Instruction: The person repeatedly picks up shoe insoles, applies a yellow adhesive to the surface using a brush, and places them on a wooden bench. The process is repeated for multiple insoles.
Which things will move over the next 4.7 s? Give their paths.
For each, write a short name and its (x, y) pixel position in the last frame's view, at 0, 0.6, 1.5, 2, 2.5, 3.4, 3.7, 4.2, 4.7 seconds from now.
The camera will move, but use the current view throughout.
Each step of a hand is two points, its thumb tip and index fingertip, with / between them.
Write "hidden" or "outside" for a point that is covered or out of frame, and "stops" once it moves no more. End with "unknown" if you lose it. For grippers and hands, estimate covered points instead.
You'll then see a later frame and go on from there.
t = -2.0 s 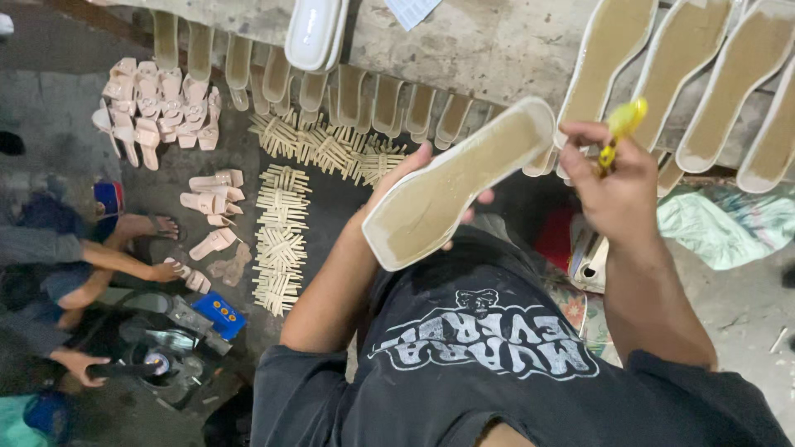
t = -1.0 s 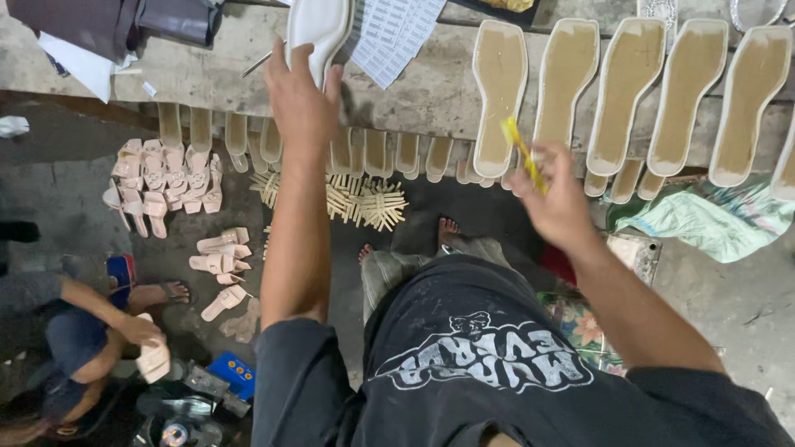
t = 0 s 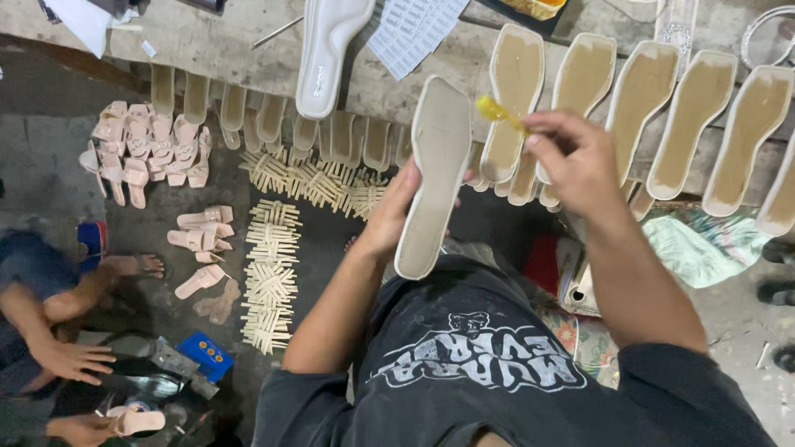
yellow toothbrush: (517, 122) (489, 177) (473, 255) (531, 145) (515, 154) (482, 173) (466, 232) (565, 176) (550, 160)
white-edged tan insole: (436, 176) (441, 220) (386, 178) (422, 244) (412, 214) (435, 202) (423, 199) (427, 247) (531, 79)
white-edged tan insole: (329, 43) (329, 43) (329, 43) (329, 43) (329, 43) (329, 43) (329, 43) (329, 43) (407, 8)
left hand: (410, 166)/(441, 148) (428, 207)/(463, 193) (369, 179)/(394, 136) (401, 200)/(449, 203) (382, 193)/(410, 168) (411, 188)/(437, 149) (402, 177)/(427, 139) (414, 189)/(463, 217) (418, 64)/(386, 10)
right hand: (530, 137)/(526, 118) (498, 185)/(492, 171) (485, 255)/(476, 243) (508, 171)/(502, 156) (583, 6)/(585, 2) (490, 183)/(484, 169) (480, 235)/(466, 223) (530, 197)/(525, 188) (519, 152)/(527, 153)

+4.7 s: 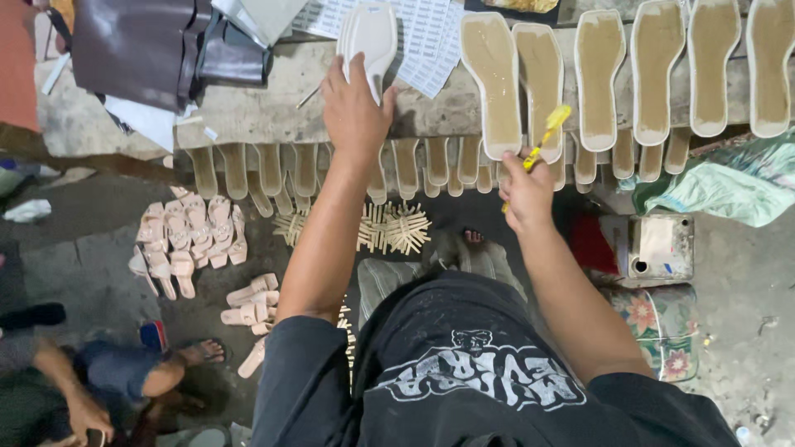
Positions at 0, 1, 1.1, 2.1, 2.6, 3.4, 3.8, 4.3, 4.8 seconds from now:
yellow toothbrush: (537, 150) (532, 15) (513, 17) (493, 170) (473, 222) (528, 22) (557, 64) (475, 136) (463, 219)
white-edged tan insole: (496, 83) (447, 120) stops
white-edged tan insole: (369, 52) (276, 52) (349, 136) (460, 228) (423, 227) (419, 233) (426, 212) (452, 221) (416, 218)
left hand: (393, 94)/(353, 55) (317, 110)/(263, 63) (355, 147)/(332, 114) (450, 223)/(467, 191) (415, 227)/(421, 187) (446, 229)/(401, 189) (389, 208)/(401, 193) (427, 217)/(434, 180) (404, 214)/(405, 175)
right hand: (505, 150)/(513, 149) (548, 30)/(538, 14) (538, 27)/(526, 14) (505, 175)/(496, 161) (494, 223)/(477, 216) (568, 33)/(552, 22) (576, 70)/(562, 58) (490, 149)/(483, 135) (479, 223)/(463, 215)

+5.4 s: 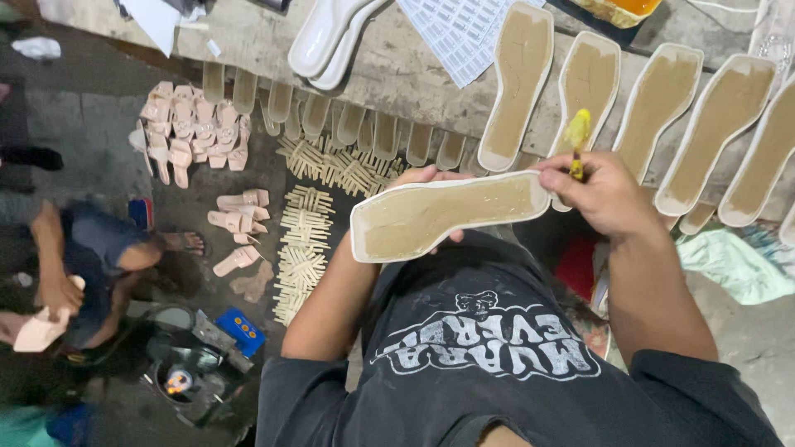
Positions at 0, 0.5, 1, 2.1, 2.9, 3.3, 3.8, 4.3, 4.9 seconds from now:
yellow toothbrush: (578, 155) (530, 134) (643, 72) (598, 84) (530, 148) (496, 190) outside (642, 60) (533, 116)
white-edged tan insole: (450, 212) (486, 63) (453, 42) stops
white-edged tan insole: (325, 27) outside outside (491, 123) (493, 157) (463, 123) (429, 139) (466, 144) (497, 148)
left hand: (426, 163)/(474, 180) (386, 36)/(364, 9) (377, 41)/(350, 10) (463, 123)/(487, 109) (469, 159)/(501, 146) (437, 136)/(457, 102) (462, 169)/(434, 119) (429, 133)/(446, 130) (468, 152)/(486, 119)
right hand: (545, 175)/(540, 170) (494, 143)/(492, 140) (622, 98)/(642, 72) (610, 100)/(609, 79) (549, 157)/(536, 140) (521, 195)/(508, 181) (666, 17)/outside (655, 75)/(650, 56) (541, 132)/(542, 116)

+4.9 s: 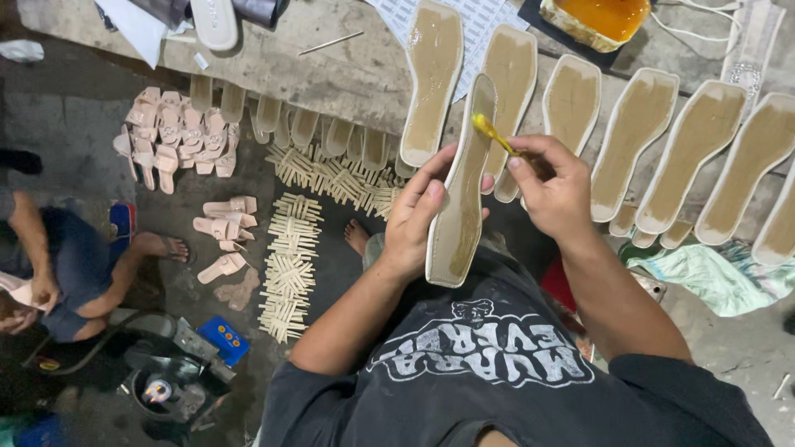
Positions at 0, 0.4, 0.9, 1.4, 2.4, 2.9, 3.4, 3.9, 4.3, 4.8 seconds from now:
yellow toothbrush: (504, 144) (475, 195) (519, 199) (511, 133) outside (643, 40) (491, 110) (475, 158) (448, 211) (556, 149)
white-edged tan insole: (463, 181) (450, 157) (386, 147) (378, 166) (345, 47) stops
white-edged tan insole: (214, 20) (214, 20) (214, 20) (214, 20) outside (340, 52) (440, 162) (435, 179) (400, 150) (395, 183)
left hand: (436, 184)/(456, 149) (416, 168)/(432, 129) (355, 169)/(334, 125) (275, 178)/(274, 129) outside (315, 54)/(350, 36) (421, 162)/(457, 142) (413, 174)/(451, 154) (375, 159)/(408, 123) (376, 183)/(424, 157)
right hand: (512, 160)/(513, 144) (484, 203)/(476, 189) (481, 220)/(474, 197) (483, 158)/(476, 151) (629, 1)/outside (658, 52)/(652, 38) (505, 126)/(502, 111) (500, 163)/(484, 150) (477, 217)/(459, 206) (508, 173)/(504, 152)

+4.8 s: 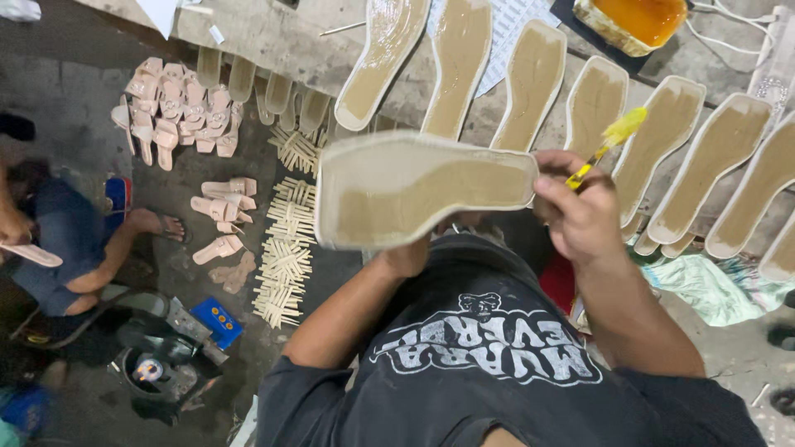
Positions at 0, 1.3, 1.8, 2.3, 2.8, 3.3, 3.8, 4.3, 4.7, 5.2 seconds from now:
yellow toothbrush: (589, 164) (458, 216) (478, 223) (581, 147) outside outside outside (642, 59) (678, 0) (655, 16)
white-edged tan insole: (425, 189) (411, 163) (353, 144) (235, 12) (301, 34) (297, 24) (303, 15) stops
rectangular glue container: (631, 21) (631, 21) (631, 21) (631, 21) (631, 21) outside outside (605, 37) outside (607, 3)
black rectangular sheet: (606, 47) (606, 47) (606, 47) (606, 47) (606, 47) (606, 47) outside (544, 41) (397, 28) outside
left hand: (411, 189)/(460, 165) (389, 161)/(411, 115) (338, 143)/(347, 96) (291, 33)/(228, 11) (303, 123)/(284, 99) (293, 114)/(274, 94) (343, 147)/(334, 145) (527, 89)/(510, 48) (408, 69)/(399, 41) outside
right hand: (536, 185)/(533, 162) (482, 225)/(468, 211) (501, 223)/(495, 210) (579, 168)/(588, 151) (651, 9)/outside (586, 19)/outside (644, 4)/outside (608, 93)/outside (627, 24)/outside (729, 90)/outside

